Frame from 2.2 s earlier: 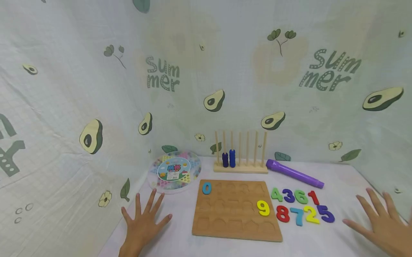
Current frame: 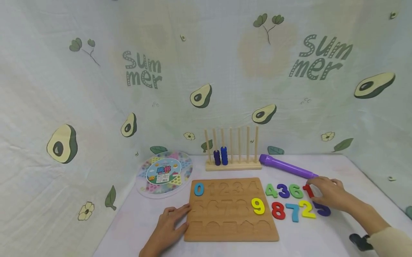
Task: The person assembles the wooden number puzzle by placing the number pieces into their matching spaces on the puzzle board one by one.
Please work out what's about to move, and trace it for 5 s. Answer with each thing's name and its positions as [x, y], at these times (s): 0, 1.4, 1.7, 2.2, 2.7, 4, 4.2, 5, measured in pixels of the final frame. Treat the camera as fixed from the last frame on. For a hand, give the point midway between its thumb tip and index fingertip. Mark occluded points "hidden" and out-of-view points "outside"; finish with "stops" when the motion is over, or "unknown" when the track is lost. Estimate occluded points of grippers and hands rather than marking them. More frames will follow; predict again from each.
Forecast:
red number 1 piece: [309, 191] [309, 190] [309, 189] [299, 186] [290, 185] [272, 184] [270, 184] [259, 185]
right hand: [314, 197] [313, 195] [313, 195] [302, 191] [294, 190] [276, 189] [273, 189] [262, 190]

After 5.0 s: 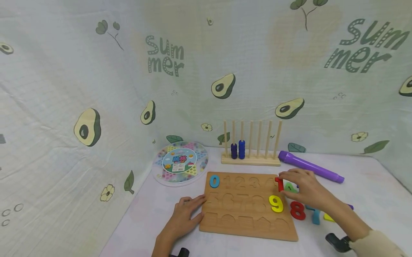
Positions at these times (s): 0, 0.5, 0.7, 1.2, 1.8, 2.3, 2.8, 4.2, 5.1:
red number 1 piece: [280, 183] [271, 184] [268, 183] [258, 183] [248, 182] [238, 183] [233, 182] [228, 182] [228, 182]
right hand: [283, 189] [274, 188] [270, 187] [261, 187] [250, 186] [239, 187] [234, 186] [235, 187] [274, 199]

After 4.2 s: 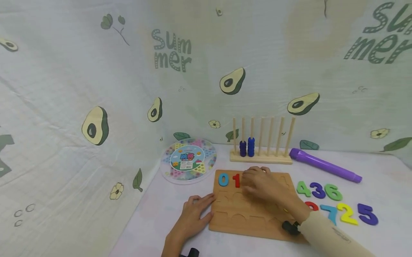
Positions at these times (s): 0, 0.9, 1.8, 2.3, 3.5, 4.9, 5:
yellow number 2 piece: [347, 213] [347, 213] [347, 213] [347, 213] [349, 214] [333, 200] [330, 199]
right hand: [245, 187] [288, 200] [325, 211] [343, 218] [352, 221] [335, 209] [332, 207]

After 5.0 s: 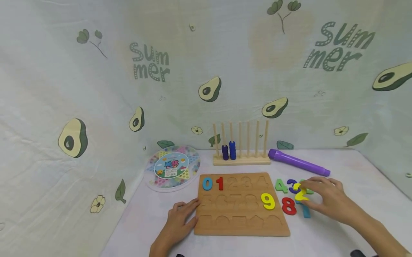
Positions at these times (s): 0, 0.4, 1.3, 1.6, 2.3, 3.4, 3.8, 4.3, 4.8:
yellow number 2 piece: [301, 192] [292, 189] [275, 183] [270, 182] [256, 179] [240, 180] [236, 181] [234, 182] [232, 182]
right hand: [304, 200] [295, 196] [278, 189] [272, 188] [259, 184] [241, 184] [237, 186] stops

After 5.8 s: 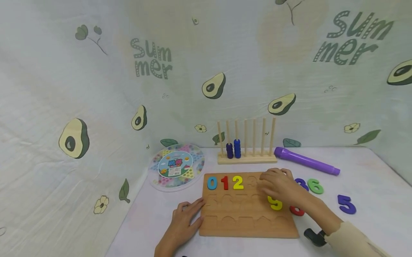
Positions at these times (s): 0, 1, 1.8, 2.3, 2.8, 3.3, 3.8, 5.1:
purple number 3 piece: [301, 184] [301, 184] [301, 184] [302, 185] [302, 184] [303, 181] [299, 176] [278, 171]
right hand: [263, 188] [287, 179] [302, 177] [303, 185] [304, 189] [307, 187] [303, 180] [281, 176]

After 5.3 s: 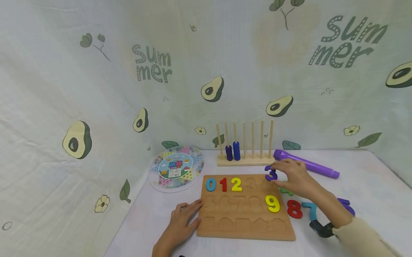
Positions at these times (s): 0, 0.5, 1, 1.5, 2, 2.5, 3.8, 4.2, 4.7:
purple number 3 piece: [271, 173] [261, 175] [255, 178] [252, 181] stops
right hand: [274, 178] [264, 181] [257, 184] [253, 186] [253, 188] [252, 188] [279, 195] [290, 197] [292, 194]

